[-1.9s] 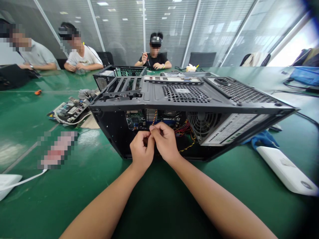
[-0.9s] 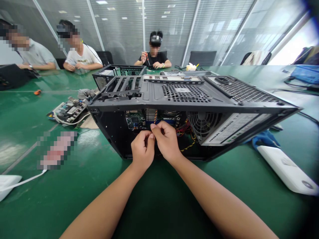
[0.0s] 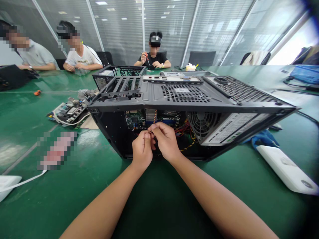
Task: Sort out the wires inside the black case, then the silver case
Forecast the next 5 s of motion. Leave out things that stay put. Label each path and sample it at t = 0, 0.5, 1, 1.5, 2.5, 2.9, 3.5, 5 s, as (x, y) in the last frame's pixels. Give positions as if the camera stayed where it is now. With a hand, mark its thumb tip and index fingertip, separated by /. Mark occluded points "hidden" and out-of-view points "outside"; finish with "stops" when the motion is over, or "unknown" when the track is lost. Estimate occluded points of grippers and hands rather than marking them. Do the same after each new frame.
right hand: (151, 125)/(150, 132) (151, 125)/(157, 136) (151, 125)/(157, 136) (152, 125)/(156, 135) (151, 126)/(156, 137) (151, 126)/(157, 136) (151, 126)/(156, 136) (150, 127)/(153, 135)

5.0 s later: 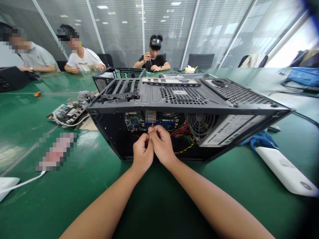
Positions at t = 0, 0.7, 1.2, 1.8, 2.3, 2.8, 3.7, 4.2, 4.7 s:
left hand: (153, 136)/(154, 144) (154, 136)/(154, 144) (153, 136)/(154, 143) (154, 137)/(154, 144) (154, 137)/(154, 144) (154, 136)/(154, 144) (151, 137)/(154, 145) (150, 137)/(149, 149) (148, 137)/(149, 141)

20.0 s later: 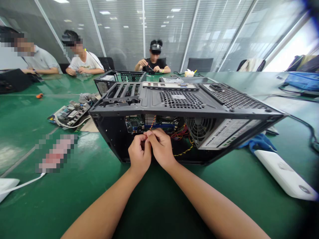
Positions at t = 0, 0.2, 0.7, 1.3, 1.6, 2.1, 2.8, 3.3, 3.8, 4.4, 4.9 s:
right hand: (149, 132)/(148, 142) (149, 131)/(151, 141) (150, 128)/(151, 137) (150, 129)/(155, 139) (151, 129)/(155, 139) (151, 128)/(156, 139) (151, 128)/(152, 138) (149, 130)/(151, 140) (149, 129)/(150, 139) (147, 130)/(151, 140) (148, 132)/(154, 140)

